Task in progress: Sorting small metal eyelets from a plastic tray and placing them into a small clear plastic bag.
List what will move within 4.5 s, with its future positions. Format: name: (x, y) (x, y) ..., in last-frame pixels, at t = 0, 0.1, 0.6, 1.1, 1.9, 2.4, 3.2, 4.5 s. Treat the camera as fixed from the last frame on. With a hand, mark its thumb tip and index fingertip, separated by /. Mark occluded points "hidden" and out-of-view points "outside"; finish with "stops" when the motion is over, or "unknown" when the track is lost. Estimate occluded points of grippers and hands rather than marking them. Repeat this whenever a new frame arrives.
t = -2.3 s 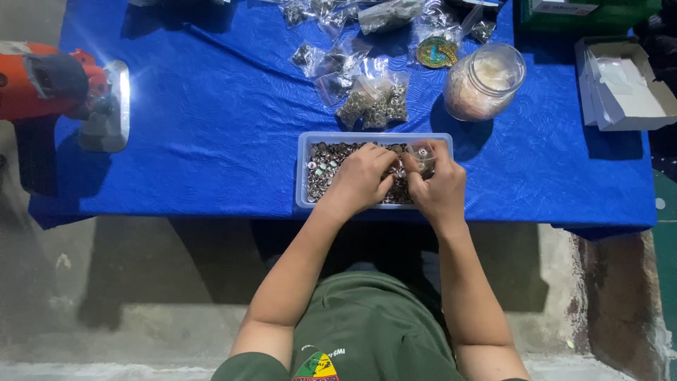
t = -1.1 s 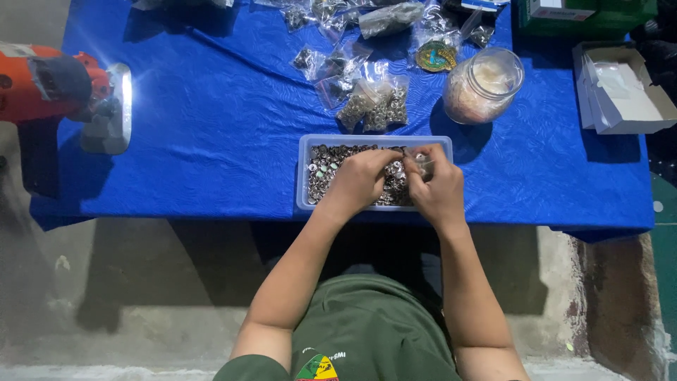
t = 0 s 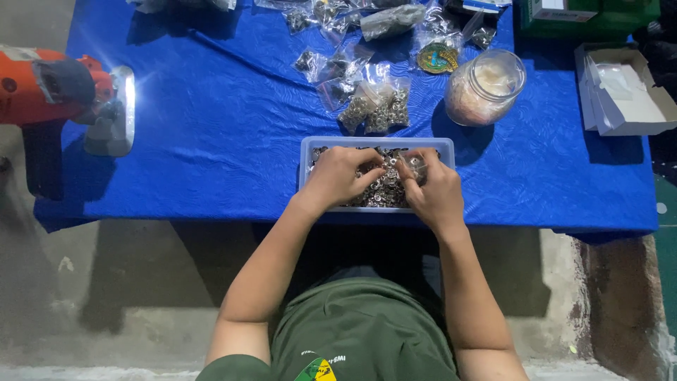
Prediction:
small clear plastic bag: (416, 167) (416, 167) (414, 167) (414, 167) (412, 167) (407, 144) (384, 161) (396, 153)
left hand: (380, 170)/(381, 164) (384, 170)/(386, 164) (374, 173)/(385, 165) (373, 165)/(380, 153) (370, 171)/(372, 160) (365, 161)/(371, 156) (373, 160)/(382, 150) (371, 169)/(368, 162)
right hand: (394, 164)/(408, 159) (394, 164)/(408, 160) (392, 165)/(407, 160) (392, 166)/(406, 160) (391, 166)/(406, 160) (384, 146)/(398, 143) (375, 172)/(380, 150) (379, 154)/(389, 145)

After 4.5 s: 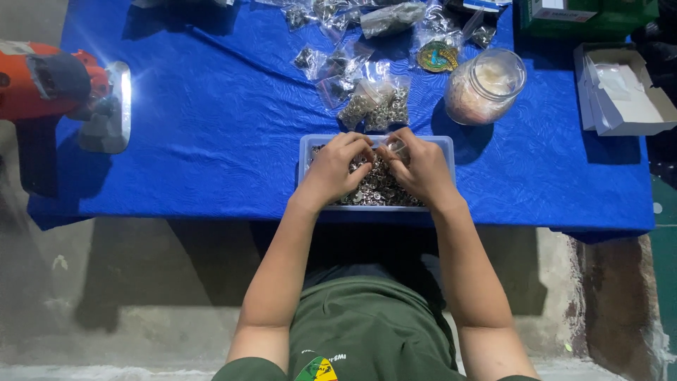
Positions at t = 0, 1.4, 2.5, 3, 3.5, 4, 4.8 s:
small clear plastic bag: (397, 151) (390, 161) (408, 176) (411, 171) (413, 170) (398, 177) (410, 168)
left hand: (371, 167)/(368, 161) (375, 164)/(380, 141) (387, 180)/(393, 172) (378, 179)/(382, 167) (376, 182)/(382, 171) (375, 172)/(382, 156) (364, 162)/(370, 158)
right hand: (379, 152)/(389, 143) (374, 162)/(374, 160) (385, 180)/(386, 172) (389, 165)/(392, 166) (392, 163)/(394, 163) (379, 173)/(380, 168) (384, 164)/(398, 162)

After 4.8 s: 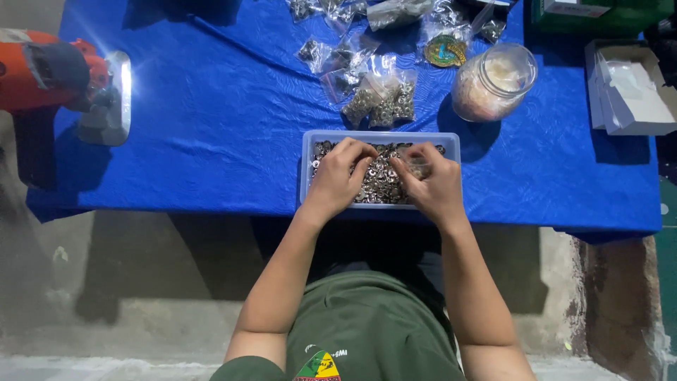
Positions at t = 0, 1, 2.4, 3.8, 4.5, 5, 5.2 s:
small clear plastic bag: (416, 166) (394, 176) (400, 165) (397, 172) (407, 155) (416, 158) (420, 159)
left hand: (368, 159)/(375, 155) (386, 174)/(389, 169) (86, 110)/(81, 103) (361, 188)/(367, 169) (382, 164)/(387, 140) (391, 180)/(390, 168) (391, 174)/(390, 166)
right hand: (389, 161)/(403, 160) (383, 180)/(391, 171) (387, 169)/(390, 161) (377, 178)/(388, 166) (396, 158)/(399, 146) (396, 155)/(409, 157) (400, 153)/(412, 156)

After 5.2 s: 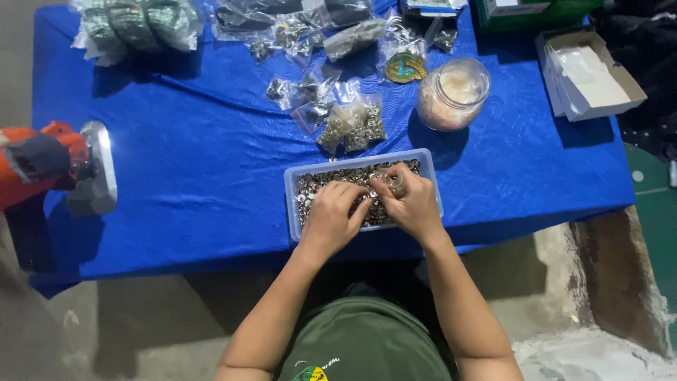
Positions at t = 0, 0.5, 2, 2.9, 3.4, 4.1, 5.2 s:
small clear plastic bag: (394, 183) (427, 176) (409, 176) (420, 176) (450, 179) (469, 205) (436, 176)
left hand: (370, 202)/(368, 193) (369, 201)/(365, 190) (343, 191)/(333, 182) (326, 188)/(317, 177) (329, 188)/(308, 161) (309, 206)/(287, 174) (364, 180)/(367, 165)
right hand: (374, 181)/(386, 181) (407, 167)/(419, 173) (402, 180)/(416, 173) (412, 184)/(417, 170) (429, 175)/(434, 180) (460, 194)/(457, 205) (411, 170)/(418, 178)

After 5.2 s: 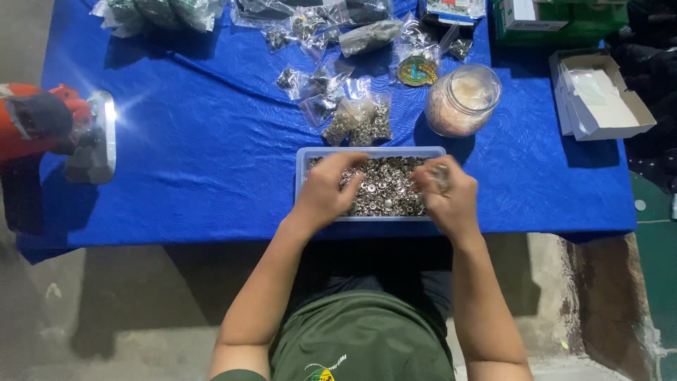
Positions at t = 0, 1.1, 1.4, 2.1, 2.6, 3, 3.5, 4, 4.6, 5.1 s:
small clear plastic bag: (438, 178) (415, 177) (415, 176) (414, 176) (415, 177) (415, 178) (415, 176) (416, 176) (415, 175) (410, 174)
left hand: (365, 175)/(369, 160) (386, 186)/(392, 178) (386, 180)/(392, 174) (384, 183)/(388, 178) (388, 190)/(387, 175) (383, 188)/(386, 180) (382, 181)/(389, 176) (382, 184)/(391, 178) (387, 191)/(390, 180) (389, 177)/(387, 172)
right hand: (413, 169)/(419, 179) (394, 170)/(411, 170) (392, 169)/(411, 163) (396, 170)/(410, 169) (395, 169)/(410, 171) (392, 170)/(409, 170) (396, 170)/(408, 166) (399, 167)/(411, 168) (397, 168)/(412, 167) (395, 173)/(411, 170)

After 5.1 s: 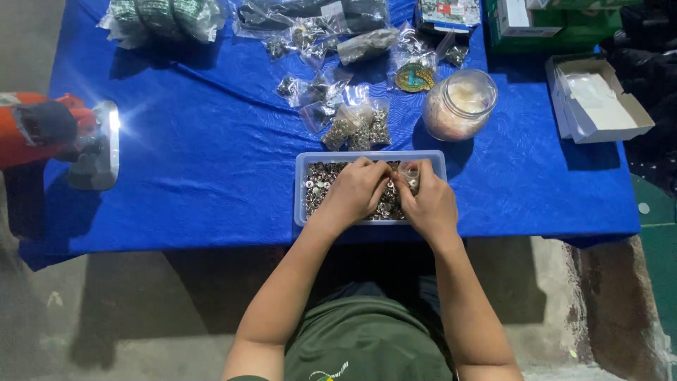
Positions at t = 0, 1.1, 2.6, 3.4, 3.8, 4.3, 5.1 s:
small clear plastic bag: (409, 178) (403, 185) (403, 188) (408, 191) (433, 173) (425, 175) (417, 172)
left hand: (388, 180)/(386, 176) (388, 178)/(387, 179) (398, 186)/(398, 183) (404, 186)/(398, 185) (402, 180)/(402, 170) (399, 190)/(399, 183) (401, 179)/(393, 181)
right hand: (394, 177)/(409, 173) (389, 182)/(389, 175) (397, 192)/(396, 175) (396, 194)/(398, 176) (420, 165)/(423, 168) (414, 166)/(419, 164) (403, 171)/(407, 161)

